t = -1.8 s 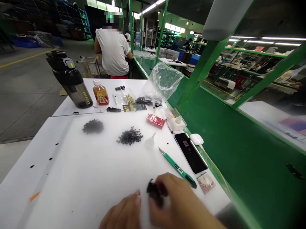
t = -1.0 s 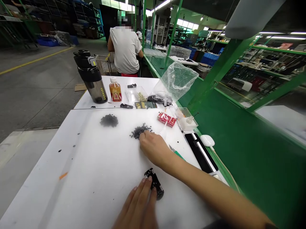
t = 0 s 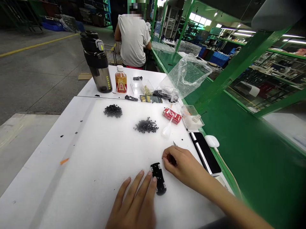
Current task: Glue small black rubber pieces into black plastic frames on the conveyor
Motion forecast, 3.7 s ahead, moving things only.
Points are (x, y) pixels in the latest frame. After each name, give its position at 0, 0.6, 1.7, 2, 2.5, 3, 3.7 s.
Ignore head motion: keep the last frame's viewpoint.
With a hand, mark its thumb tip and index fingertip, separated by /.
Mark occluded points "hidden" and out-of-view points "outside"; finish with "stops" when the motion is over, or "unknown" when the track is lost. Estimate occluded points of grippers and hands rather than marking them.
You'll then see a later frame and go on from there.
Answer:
small white glue bottle: (166, 130) (166, 130) (166, 130) (166, 131) (199, 162) (197, 175) (196, 177)
left hand: (146, 200)/(155, 182) (144, 201)/(157, 182) (145, 208)/(161, 192) (147, 207)/(162, 195) (147, 206)/(161, 193) (146, 206)/(162, 194) (148, 204)/(164, 193)
right hand: (166, 159)/(164, 161) (167, 200)/(161, 198) (181, 153)/(178, 151) (163, 123)/(172, 132) (201, 151)/(194, 158) (187, 162)/(191, 179) (186, 162)/(185, 179)

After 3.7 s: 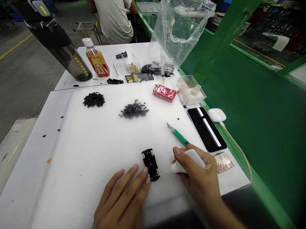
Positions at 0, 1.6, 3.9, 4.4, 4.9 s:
black plastic frame: (151, 165) (151, 165) (151, 165) (149, 166) (146, 169)
small white glue bottle: (188, 162) (171, 112) stops
right hand: (175, 147)/(178, 163) (227, 64)/(227, 57) (213, 73)/(213, 67) (166, 194)/(154, 179) (173, 202)/(156, 184)

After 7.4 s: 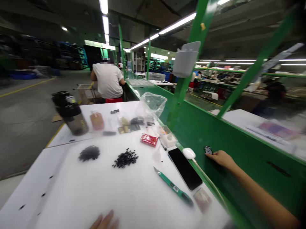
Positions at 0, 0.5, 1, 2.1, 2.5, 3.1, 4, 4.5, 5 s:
black plastic frame: (208, 151) outside (136, 212) (136, 212) (136, 212) (138, 211) stops
small white glue bottle: (157, 155) (157, 155) (157, 155) (157, 155) (157, 155) (157, 155) (157, 155) (175, 188) (169, 193)
small black rubber piece: hidden hidden hidden (150, 197) (149, 205) hidden hidden hidden hidden
right hand: (206, 153)/(215, 161) (143, 217)/(143, 218) (129, 169)/(125, 171) (156, 196)/(151, 198) (154, 206)/(150, 209) (150, 227)/outside (157, 162)/(166, 144) (166, 178)/(174, 188) (157, 182)/(163, 198)

